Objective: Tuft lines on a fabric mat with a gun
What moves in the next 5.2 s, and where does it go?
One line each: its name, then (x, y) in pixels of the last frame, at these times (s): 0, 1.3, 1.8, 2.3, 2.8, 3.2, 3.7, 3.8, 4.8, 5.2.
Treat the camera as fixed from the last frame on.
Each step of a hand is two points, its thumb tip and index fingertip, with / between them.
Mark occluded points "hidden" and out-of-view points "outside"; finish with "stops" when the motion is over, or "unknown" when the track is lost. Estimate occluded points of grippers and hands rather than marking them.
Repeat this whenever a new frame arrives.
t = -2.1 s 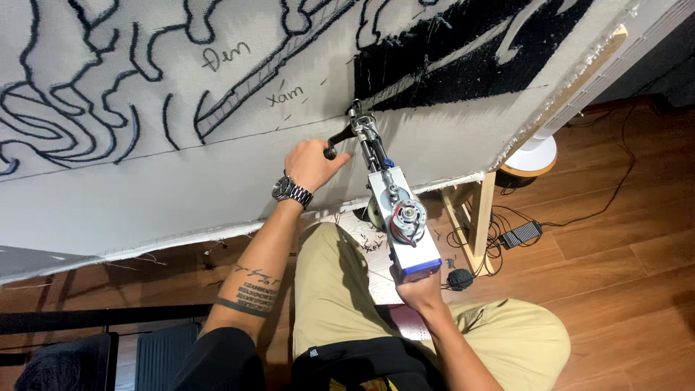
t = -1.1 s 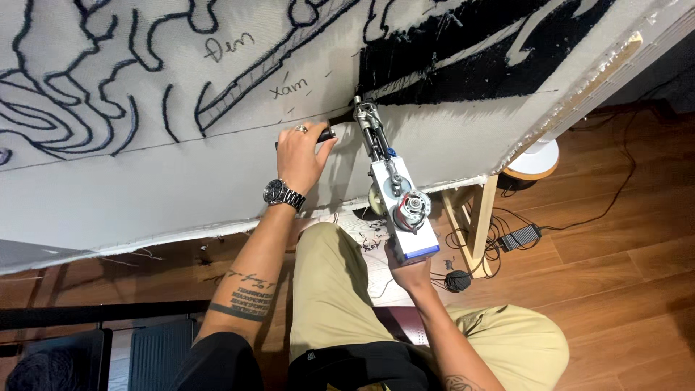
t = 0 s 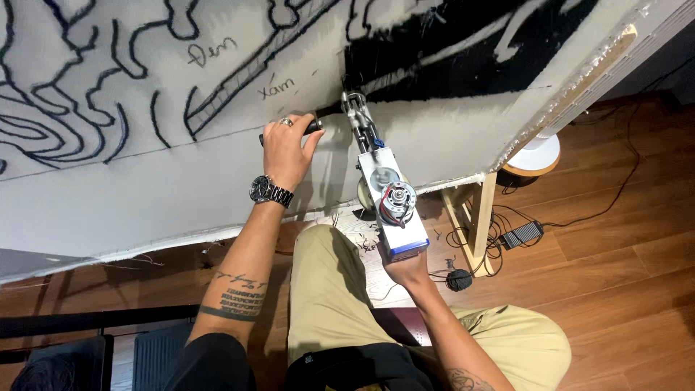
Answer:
white and blue tufting gun: (383, 179) (388, 155) (395, 157) (449, 208) (460, 219) (447, 220) (424, 220) (413, 224) (398, 216) (386, 204)
left hand: (323, 130)/(312, 117) (318, 106)/(306, 93) (320, 110)/(308, 96) (386, 184)/(398, 166) (408, 197)/(414, 198) (395, 208)/(396, 207) (374, 188)/(353, 201) (358, 185)/(337, 200) (346, 171)/(322, 190) (333, 160)/(319, 176)
right hand: (383, 246)/(385, 243) (394, 238)/(388, 227) (398, 248)/(387, 234) (451, 295)/(446, 285) (466, 303)/(463, 307) (451, 307)/(455, 310) (420, 301)/(425, 286) (410, 298)/(417, 287) (398, 294)/(398, 281) (384, 276)/(387, 268)

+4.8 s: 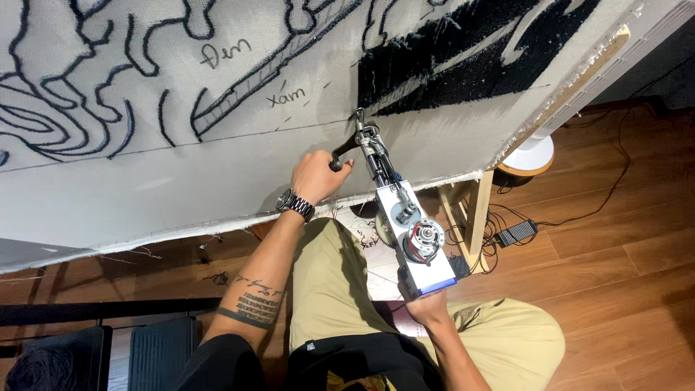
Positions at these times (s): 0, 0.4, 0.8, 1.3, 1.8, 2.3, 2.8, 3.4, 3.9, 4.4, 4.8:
white and blue tufting gun: (401, 206) (390, 194) (395, 175) (384, 177) (384, 173) (386, 165) (388, 158) (390, 149) (392, 144) (420, 175) (461, 202)
left hand: (351, 161)/(327, 179) (338, 150)/(325, 166) (332, 133)/(319, 125) (332, 129)/(320, 121) (330, 123)/(318, 114) (329, 115)/(316, 106) (327, 107)/(314, 98) (326, 95)/(311, 86) (327, 86)/(309, 78) (363, 146)/(357, 142) (414, 177)/(413, 182)
right hand: (399, 283)/(399, 271) (386, 265)/(390, 258) (384, 241)/(387, 249) (380, 242)/(382, 240) (379, 236)/(382, 236) (381, 231)/(382, 231) (384, 226)/(386, 226) (385, 226)/(387, 224) (397, 229)/(396, 223) (429, 266)/(428, 259) (464, 285)/(459, 290)

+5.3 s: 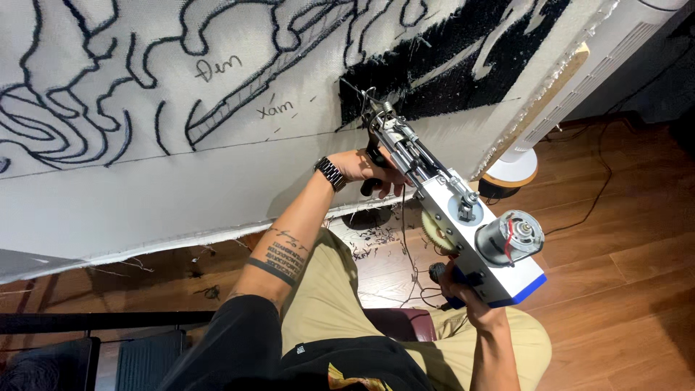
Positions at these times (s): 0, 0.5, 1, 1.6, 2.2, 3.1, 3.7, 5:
white and blue tufting gun: (451, 202) (451, 226) (446, 224) (452, 222) (460, 224) (414, 217) (388, 220) (387, 221)
left hand: (401, 181)/(407, 189) (396, 213)/(403, 217) (379, 215)/(383, 207) (347, 123)/(343, 112) (328, 109)/(327, 110) (373, 198)/(369, 199) (353, 185)/(327, 199) (348, 187)/(332, 199)
right hand: (453, 286)/(446, 276) (460, 307)/(454, 307) (452, 304)/(453, 305) (456, 301)/(455, 299) (467, 308)/(455, 274) (419, 296)/(421, 275) (386, 289)/(388, 275) (384, 294)/(386, 283)

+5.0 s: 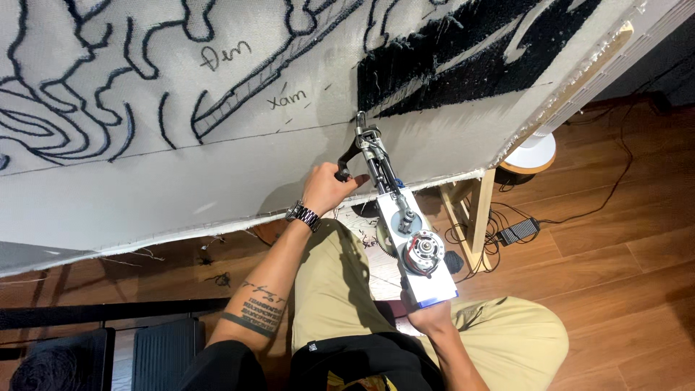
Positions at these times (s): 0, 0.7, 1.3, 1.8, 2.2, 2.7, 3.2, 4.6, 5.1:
white and blue tufting gun: (404, 215) (403, 215) (401, 211) (393, 198) (395, 177) (385, 182) (386, 177) (389, 160) (389, 153)
left hand: (364, 179)/(347, 192) (359, 181)/(344, 194) (363, 176)/(341, 189) (356, 162)/(331, 174) (324, 145)/(317, 133) (321, 138)/(316, 123) (322, 134)/(316, 121) (317, 113)/(312, 99) (315, 104)/(309, 88)
right hand: (399, 289)/(402, 278) (398, 289)/(400, 276) (402, 288)/(400, 266) (390, 274)/(393, 258) (382, 234)/(383, 244) (380, 244)/(384, 234) (383, 245)/(384, 242) (383, 231)/(388, 226) (379, 227)/(388, 220)

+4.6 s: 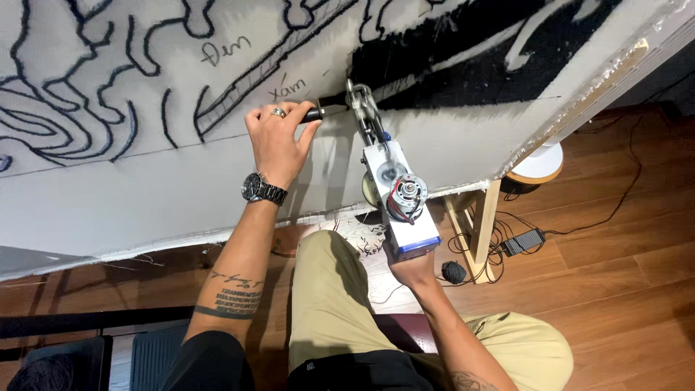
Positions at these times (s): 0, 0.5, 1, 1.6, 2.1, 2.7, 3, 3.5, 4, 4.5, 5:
white and blue tufting gun: (389, 171) (389, 164) (390, 151) (401, 163) (438, 205) (462, 220) (463, 220) (440, 219) (400, 223) (398, 222) (393, 211)
left hand: (317, 124)/(312, 110) (315, 114)/(309, 98) (315, 103)/(306, 87) (319, 120)/(310, 104) (388, 177)/(387, 176) (414, 201)/(416, 200) (409, 207)/(407, 205) (383, 192)/(373, 201) (353, 177)/(329, 194) (353, 179)/(328, 193) (351, 176)/(330, 189)
right hand: (383, 242)/(387, 238) (378, 239)/(387, 231) (383, 230)/(394, 226) (393, 248)/(397, 245) (437, 289)/(434, 282) (465, 300)/(460, 296) (485, 288)/(480, 276) (448, 303)/(437, 288) (416, 302)/(413, 283) (398, 301)/(399, 277) (388, 292)/(392, 280)

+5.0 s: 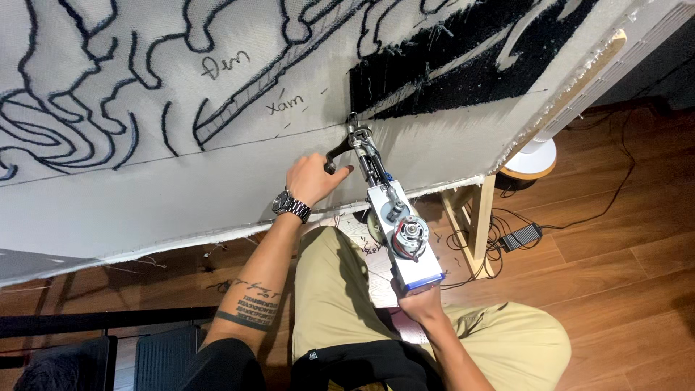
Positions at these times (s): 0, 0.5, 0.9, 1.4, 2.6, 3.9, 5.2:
white and blue tufting gun: (391, 205) (385, 182) (382, 183) (381, 177) (387, 157) (455, 192) (477, 222)
left hand: (349, 171)/(329, 184) (326, 147)/(316, 134) (324, 143)/(315, 130) (324, 135)/(313, 123) (319, 114)/(306, 101) (392, 171)/(403, 152) (409, 208)/(412, 204)
right hand: (388, 285)/(391, 273) (381, 251)/(387, 247) (380, 250)/(383, 251) (376, 243)/(382, 236) (386, 229)/(392, 229) (450, 281)/(454, 272) (483, 301)/(474, 282)

